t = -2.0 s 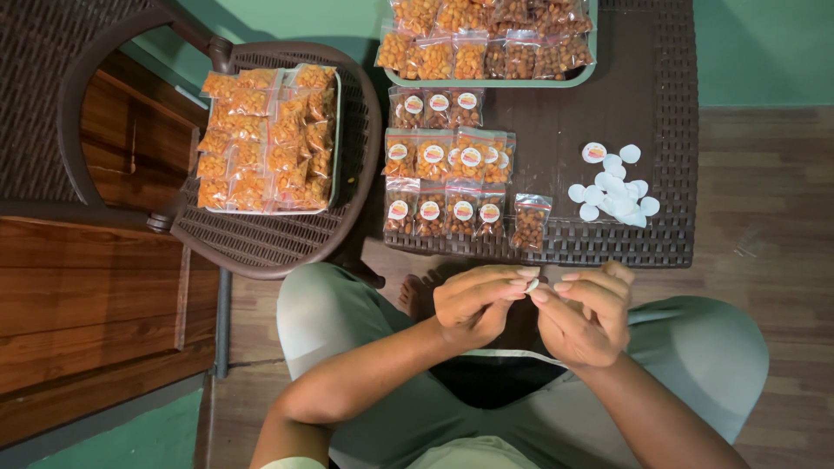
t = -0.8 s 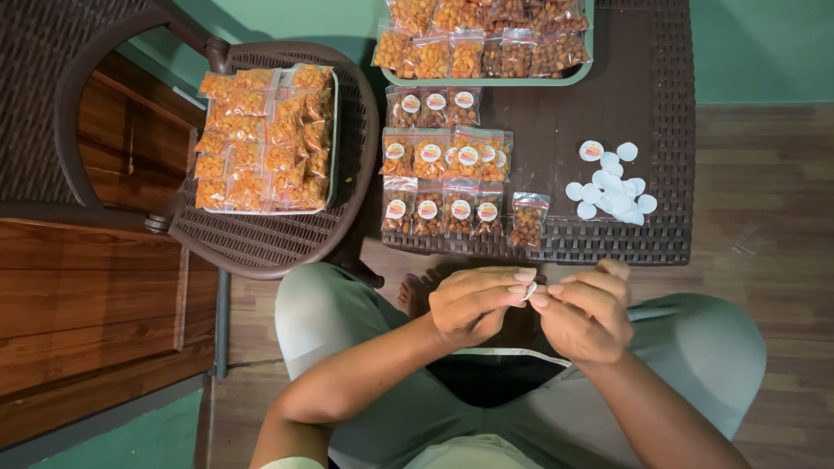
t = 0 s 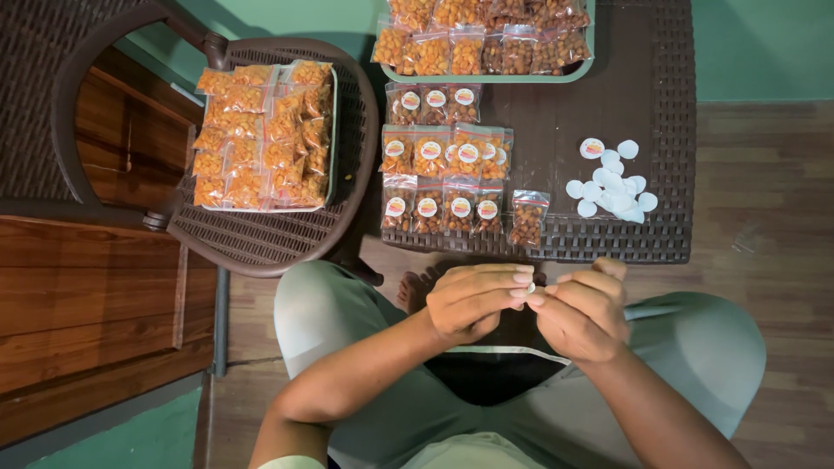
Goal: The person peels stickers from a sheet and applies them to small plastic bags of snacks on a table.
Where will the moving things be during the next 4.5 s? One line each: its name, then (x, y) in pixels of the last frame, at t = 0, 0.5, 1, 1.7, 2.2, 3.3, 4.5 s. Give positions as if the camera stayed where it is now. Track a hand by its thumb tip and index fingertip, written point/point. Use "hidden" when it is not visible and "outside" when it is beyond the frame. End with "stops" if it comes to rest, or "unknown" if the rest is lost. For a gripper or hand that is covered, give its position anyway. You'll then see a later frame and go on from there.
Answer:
left hand: (516, 296)/(526, 295) (509, 299)/(524, 294) (512, 298)/(525, 293) (513, 295)/(525, 293) (512, 294)/(526, 289) (510, 296)/(527, 289) (535, 287)/(538, 258)
right hand: (525, 282)/(531, 298) (534, 282)/(534, 294) (528, 285)/(538, 299) (529, 280)/(536, 295) (531, 278)/(535, 289) (534, 274)/(538, 288) (545, 263)/(534, 277)

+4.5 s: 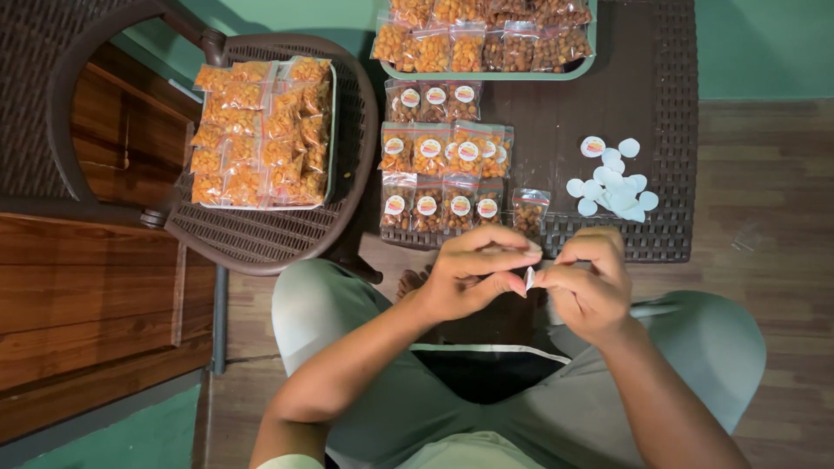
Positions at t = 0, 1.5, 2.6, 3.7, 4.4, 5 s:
round logo sticker: (528, 278) (514, 213) (533, 212) (535, 224) (534, 218) (535, 213)
white round sticker backing: (532, 279) (607, 188) hidden hidden hidden hidden
left hand: (535, 286)/(538, 257) (501, 218)/(504, 212) (525, 225)/(527, 206) (529, 231)/(526, 221) (521, 228)/(527, 218) (516, 239)/(515, 207)
right hand: (545, 262)/(535, 276) (615, 185)/(613, 180) (536, 213)/(539, 209) (551, 216)/(544, 230) (552, 208)/(544, 217) (547, 212)/(544, 211)

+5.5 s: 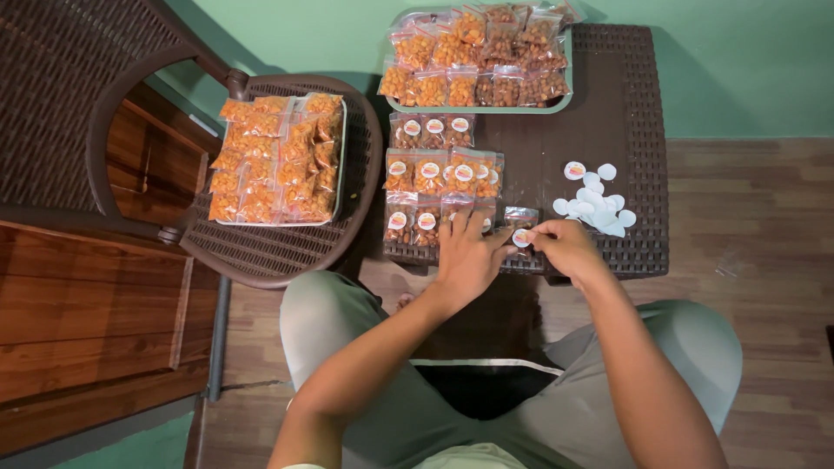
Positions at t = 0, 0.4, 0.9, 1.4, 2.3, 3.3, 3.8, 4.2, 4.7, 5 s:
left hand: (510, 249)/(508, 232) (510, 249)/(509, 236) (511, 247)/(511, 239) (511, 247)/(510, 238) (511, 235)/(512, 227) (501, 218)/(494, 201) (520, 237)/(513, 219) (514, 236)/(502, 216) (510, 231)/(501, 211) (499, 220)/(496, 209)
right hand: (530, 238)/(528, 238) (528, 238)/(527, 237) (529, 237)/(527, 235) (530, 239)/(534, 228) (529, 239)/(523, 227) (517, 234)/(528, 210) (513, 232)/(517, 222) stops

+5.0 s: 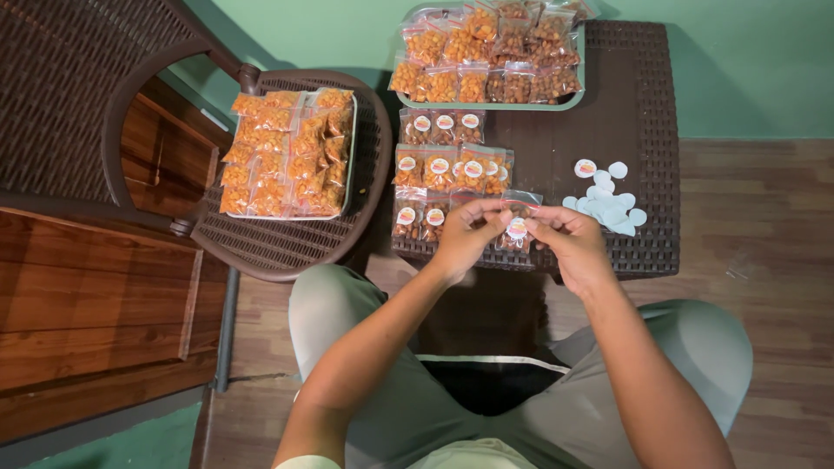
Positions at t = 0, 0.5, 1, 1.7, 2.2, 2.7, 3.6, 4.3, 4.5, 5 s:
round logo sticker: (517, 228) (519, 232) (526, 234) (516, 218) (521, 217) (484, 159) (426, 126) stops
small bag of brown snacks: (519, 221) (521, 226) (527, 226) (518, 211) (523, 213) (486, 160) (427, 131) (404, 125) (414, 125) (414, 125)
left hand: (509, 215)/(506, 204) (528, 232)/(517, 204) (526, 231)/(521, 220) (482, 194)/(480, 185) (421, 176)/(422, 167) (423, 145)/(425, 132) (417, 124)/(419, 106) (401, 109)/(399, 97) (410, 122)/(410, 111) (439, 181)/(445, 167)
right hand: (527, 224)/(529, 212) (536, 212)/(532, 211) (543, 209)/(540, 209) (530, 217)/(528, 213) (536, 217)/(538, 213) (498, 158)/(503, 151) (432, 138)/(439, 122) (460, 108)/(464, 99) (478, 172)/(477, 152) (471, 184)/(472, 161)

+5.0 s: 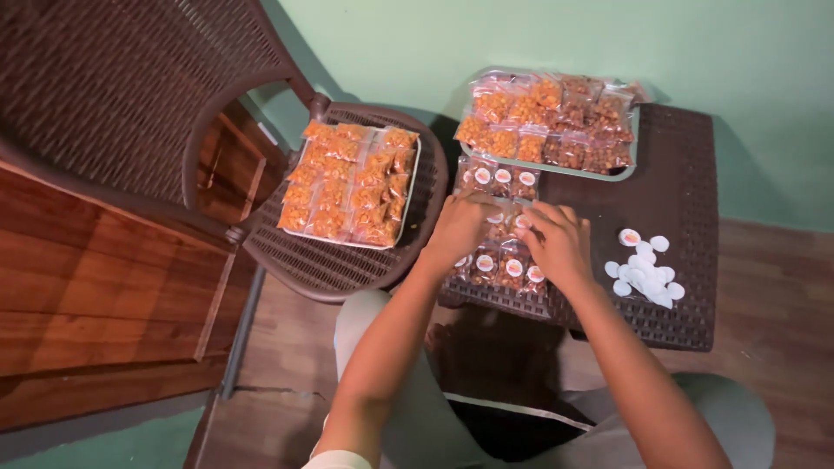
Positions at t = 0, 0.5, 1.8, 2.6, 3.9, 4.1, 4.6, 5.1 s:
small bag of brown snacks: (616, 154) (616, 154) (615, 156) (626, 161) (579, 275) (578, 276) (580, 274) (584, 271)
left hand: (492, 227)/(500, 216) (509, 231)/(516, 217) (545, 170)/(550, 161) (523, 156)/(524, 152) (566, 289)/(569, 277) (565, 287)/(566, 280) (558, 292)/(560, 278) (567, 268)/(568, 251)
right hand: (521, 234)/(525, 213) (564, 257)/(558, 246) (612, 170)/(629, 164) (634, 180)/(637, 179) (578, 288)/(588, 273) (579, 289)/(588, 275) (578, 296)/(582, 281) (642, 238)/(649, 233)

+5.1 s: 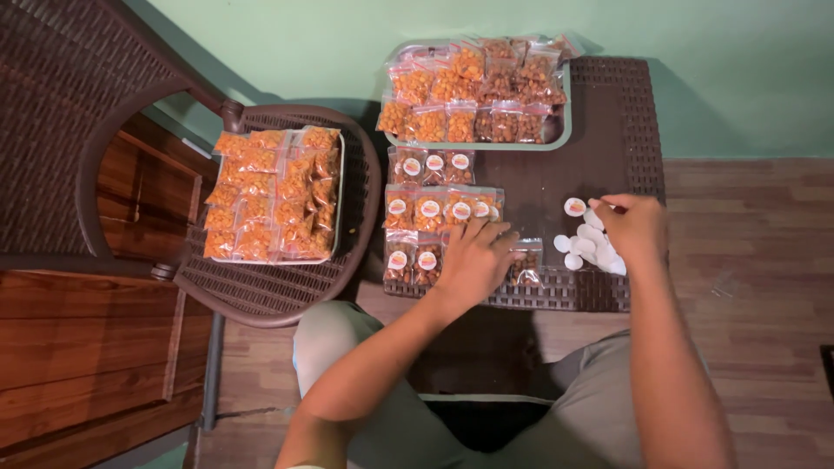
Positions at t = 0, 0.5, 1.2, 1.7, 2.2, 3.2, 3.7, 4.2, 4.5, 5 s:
round logo sticker: (575, 207) (575, 206) (527, 227) (515, 227) stops
left hand: (517, 255)/(515, 237) (513, 241)/(509, 226) (515, 234)/(515, 222) (509, 226)/(509, 214) (517, 235)/(513, 216) stops
right hand: (593, 208)/(600, 201) (576, 209)/(589, 209) (528, 221)/(529, 224) (522, 232)/(517, 234) (518, 235)/(514, 229) (522, 233)/(513, 229) stops

